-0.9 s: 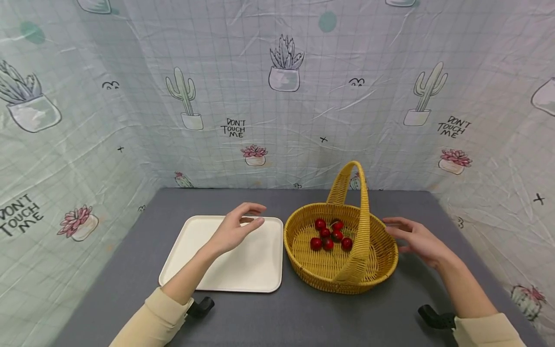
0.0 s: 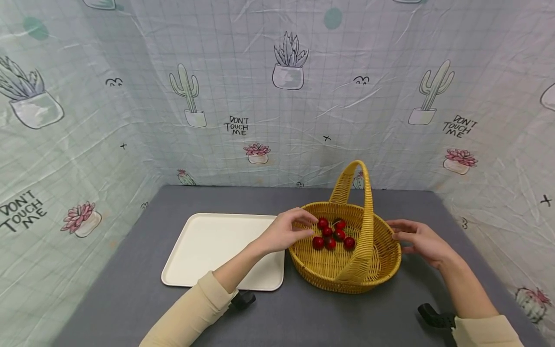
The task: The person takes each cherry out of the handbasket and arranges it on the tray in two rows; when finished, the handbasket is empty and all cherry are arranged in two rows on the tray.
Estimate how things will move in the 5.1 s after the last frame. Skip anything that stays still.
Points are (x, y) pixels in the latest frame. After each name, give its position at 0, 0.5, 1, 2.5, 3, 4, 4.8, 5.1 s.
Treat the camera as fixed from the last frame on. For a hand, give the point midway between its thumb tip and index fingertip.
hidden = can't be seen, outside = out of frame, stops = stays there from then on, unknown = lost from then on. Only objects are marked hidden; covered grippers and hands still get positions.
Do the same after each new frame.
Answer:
dark red cherry: (318, 243) (318, 243) (319, 244) (323, 243) (316, 239) (275, 223) (263, 231) (262, 230)
left hand: (314, 229) (322, 231) (321, 238) (326, 246) (317, 242) (276, 224) (264, 232) (263, 232)

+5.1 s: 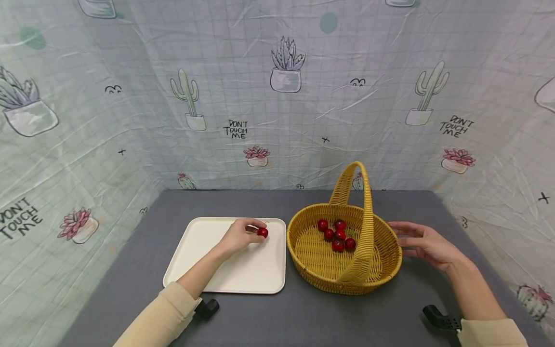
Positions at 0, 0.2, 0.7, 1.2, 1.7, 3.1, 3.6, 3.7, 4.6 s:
left hand: (263, 234) (263, 236) (265, 238) (265, 239) (262, 229) (308, 219) (322, 220) (326, 221) (331, 232)

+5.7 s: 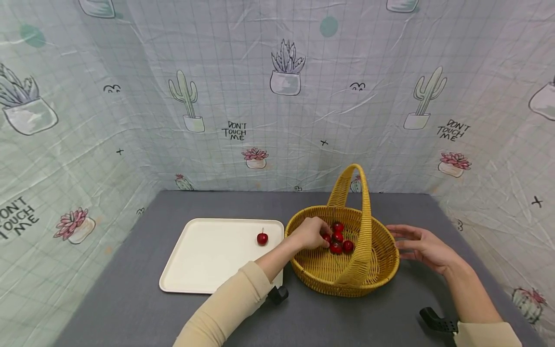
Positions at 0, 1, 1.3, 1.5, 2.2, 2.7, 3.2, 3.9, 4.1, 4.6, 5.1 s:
dark red cherry: (329, 238) (324, 233) (319, 231) (314, 229) (303, 229) (291, 230) (273, 231) (250, 231) (247, 233) (243, 237) (244, 237)
left hand: (329, 241) (327, 235) (322, 233) (317, 231) (305, 231) (293, 233) (275, 232) (252, 233) (249, 235) (245, 238) (245, 238)

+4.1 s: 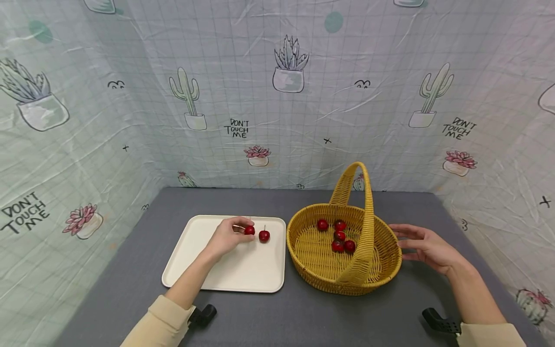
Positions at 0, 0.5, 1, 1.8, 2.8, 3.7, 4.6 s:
left hand: (251, 232) (248, 236) (248, 236) (243, 235) (253, 221) (296, 220) (332, 232)

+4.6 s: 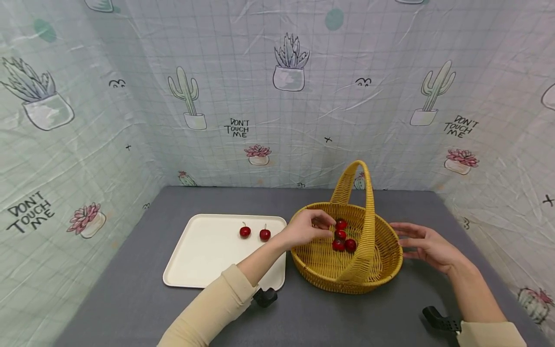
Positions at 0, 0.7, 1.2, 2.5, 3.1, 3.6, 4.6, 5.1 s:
bright red cherry: (340, 234) (340, 234) (342, 236) (342, 241) (342, 244) (341, 245) (326, 225) (317, 216)
left hand: (333, 231) (343, 238) (342, 239) (342, 241) (340, 241) (342, 248) (331, 229) (320, 217)

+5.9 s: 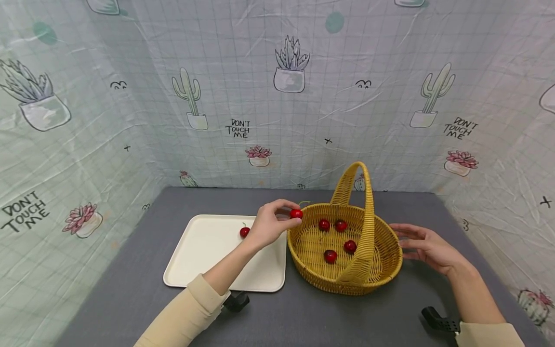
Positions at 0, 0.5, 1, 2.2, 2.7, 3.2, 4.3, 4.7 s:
bright red cherry: (297, 214) (282, 215) (265, 217) (230, 224) (222, 229) stops
left hand: (299, 216) (284, 217) (267, 219) (231, 224) (224, 231) (224, 232) (252, 218) (275, 223)

